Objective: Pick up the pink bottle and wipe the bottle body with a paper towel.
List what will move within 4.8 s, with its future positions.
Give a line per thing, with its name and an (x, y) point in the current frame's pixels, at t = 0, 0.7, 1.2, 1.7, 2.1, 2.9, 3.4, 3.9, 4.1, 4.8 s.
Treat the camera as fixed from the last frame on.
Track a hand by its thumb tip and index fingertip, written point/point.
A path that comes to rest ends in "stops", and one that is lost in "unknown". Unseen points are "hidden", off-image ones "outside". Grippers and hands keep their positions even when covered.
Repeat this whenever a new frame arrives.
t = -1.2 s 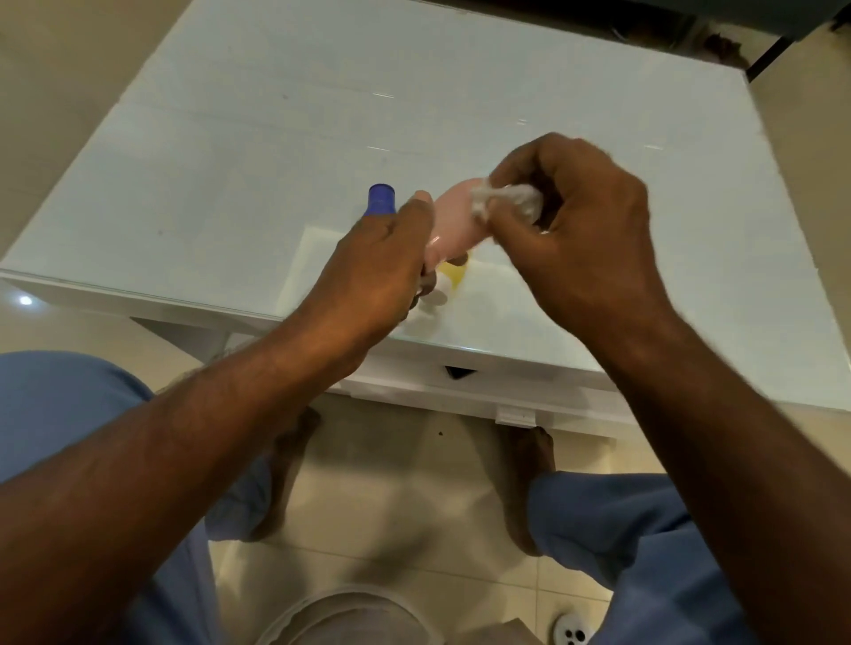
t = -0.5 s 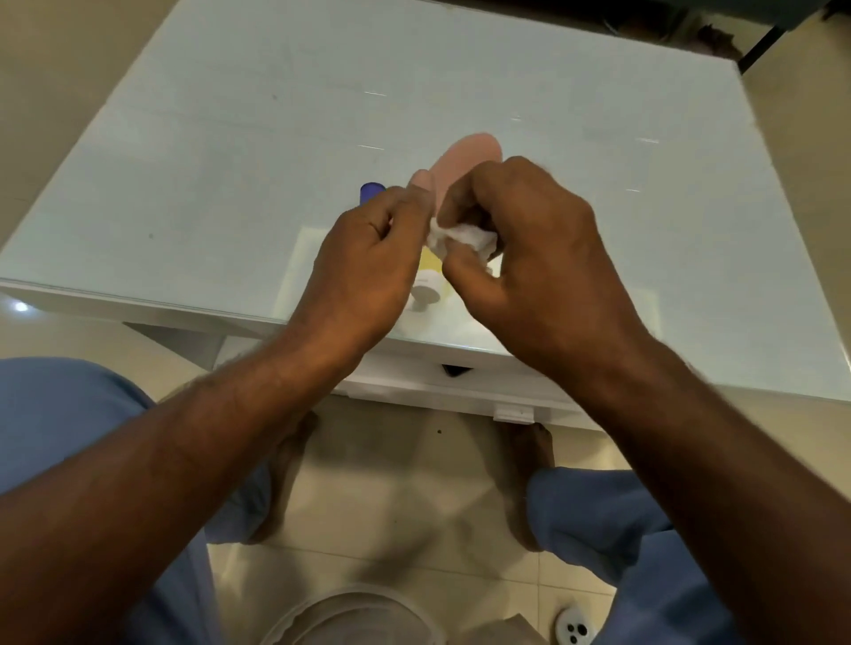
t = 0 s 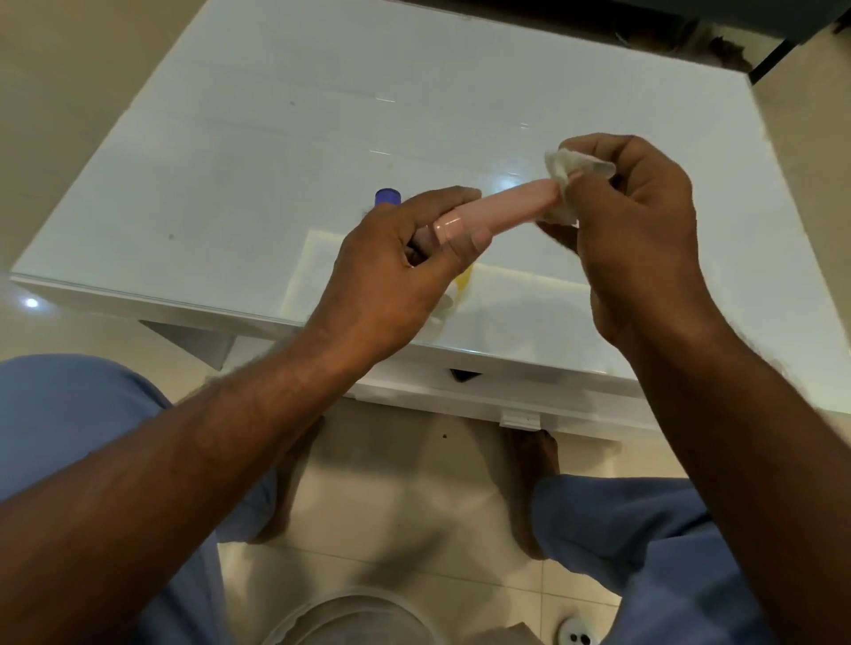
pink bottle: (497, 211) (471, 231) (460, 229) (438, 237) (455, 235) (467, 265) (477, 258) (485, 253) (475, 251) (488, 258)
crumpled white paper towel: (572, 180) (507, 209) (476, 211) (450, 235) (480, 226) (481, 250) (504, 248) (523, 246) (524, 251) (531, 265)
left hand: (481, 223)/(475, 185) (435, 198)/(447, 258) (423, 191)/(444, 254) (414, 195)/(440, 256) (417, 193)/(436, 256) (427, 185)/(437, 257) (435, 186)/(453, 230) (447, 212)/(434, 272) (432, 212)/(434, 273) (464, 203)/(455, 276)
right hand: (574, 170)/(563, 157) (516, 204)/(493, 171) (488, 226)/(465, 186) (454, 250)/(435, 213) (472, 242)/(463, 191) (477, 294)/(474, 205) (441, 206)/(434, 190) (541, 248)/(518, 212) (527, 253)/(511, 220) (492, 289)/(503, 237)

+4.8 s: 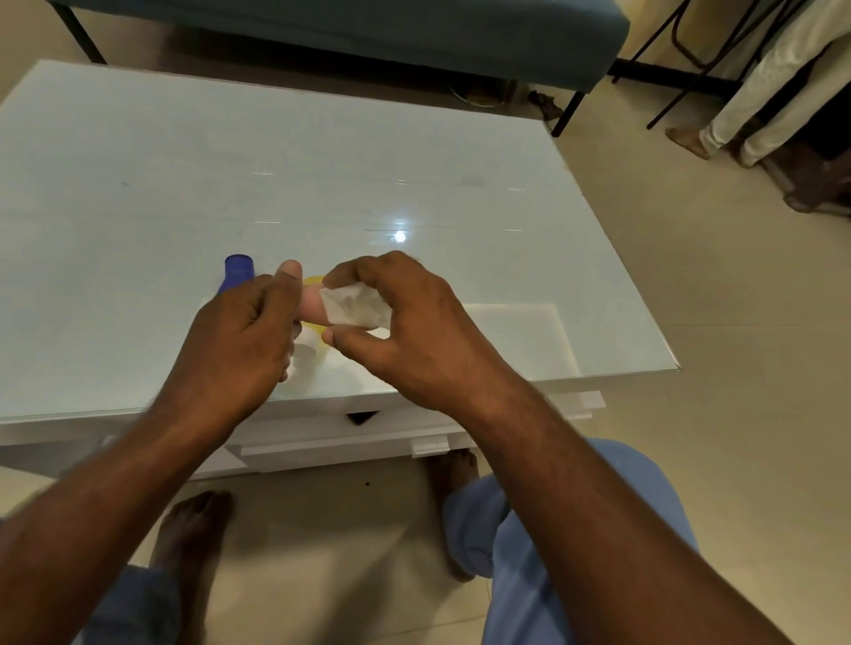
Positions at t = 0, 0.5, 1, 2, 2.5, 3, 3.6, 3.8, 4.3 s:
pink bottle: (323, 306) (324, 310) (418, 274) (352, 319) (343, 312) stops
crumpled white paper towel: (355, 306) (351, 312) (438, 280) (363, 310) (358, 313) (369, 330) (382, 352) stops
blue lotion bottle: (237, 278) (237, 278) (237, 278) (255, 304) (262, 303) (257, 307) (251, 315) stops
left hand: (286, 262)/(300, 327) (290, 258)/(301, 327) (257, 250)/(284, 272) (275, 367)/(257, 292) (278, 369)/(263, 291) (290, 368)/(249, 275) (285, 394)/(224, 289) (281, 393)/(214, 287) (280, 382)/(214, 284)
right hand: (333, 333)/(335, 284) (317, 341)/(330, 287) (406, 281)/(431, 295) (354, 313)/(373, 326) (361, 332)/(365, 317) (374, 337)/(383, 303) (405, 386)/(401, 301) (415, 352)/(421, 275) (420, 359)/(404, 354)

